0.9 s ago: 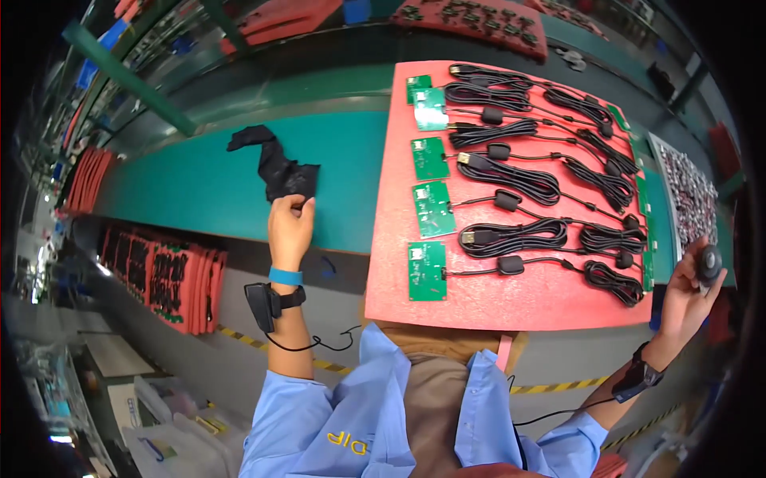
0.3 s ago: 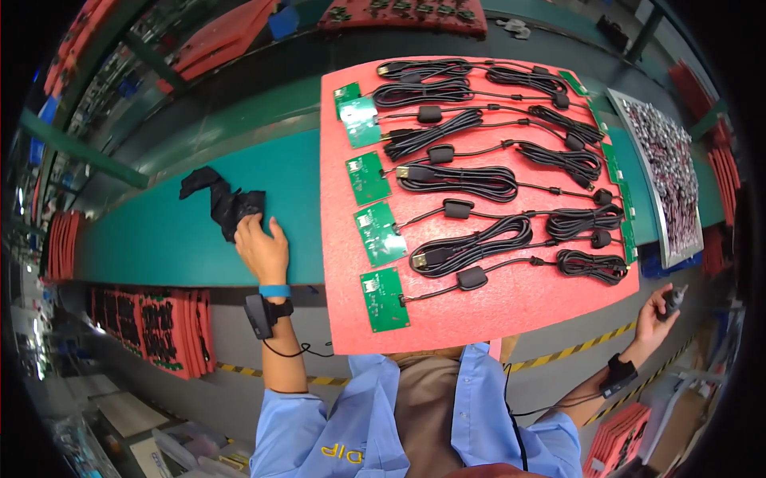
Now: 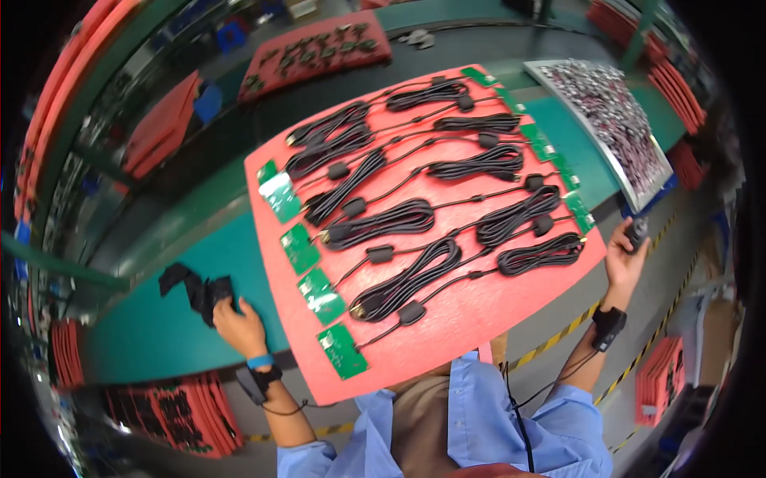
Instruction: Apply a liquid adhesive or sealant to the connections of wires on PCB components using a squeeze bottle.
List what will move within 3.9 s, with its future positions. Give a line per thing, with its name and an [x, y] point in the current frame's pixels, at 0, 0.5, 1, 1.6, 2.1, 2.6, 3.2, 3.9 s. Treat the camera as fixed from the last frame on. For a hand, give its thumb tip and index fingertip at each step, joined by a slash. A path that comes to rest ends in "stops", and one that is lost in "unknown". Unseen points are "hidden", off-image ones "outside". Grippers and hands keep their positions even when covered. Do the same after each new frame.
small dark squeeze bottle: [637, 232] [606, 152] [576, 125] [581, 127] [576, 131] stops
left hand: [238, 302]/[227, 300] [249, 298]/[239, 297] [277, 268]/[261, 270] [242, 306]/[233, 304] [204, 339]/[201, 336] [214, 262]/[232, 271] [245, 280]/[262, 284] [251, 281]/[264, 273]
right hand: [647, 237]/[632, 219] [632, 152]/[600, 142] [601, 125]/[569, 118] [598, 133]/[556, 128] [619, 164]/[600, 176] [556, 129]/[542, 144] [566, 118]/[554, 136] [572, 124]/[554, 145]

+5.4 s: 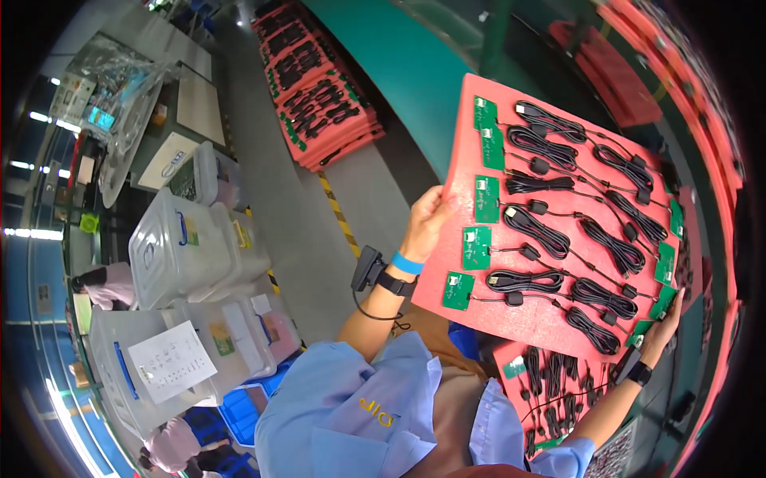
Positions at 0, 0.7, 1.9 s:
pink foam tray of cabled circuit boards: [572, 217] [318, 171] [269, 192]
left hand: [455, 203]/[458, 193] [203, 202]/[210, 199] [178, 220]/[186, 212]
right hand: [681, 296]/[674, 282] [410, 101]/[410, 95] [287, 131]/[299, 132]

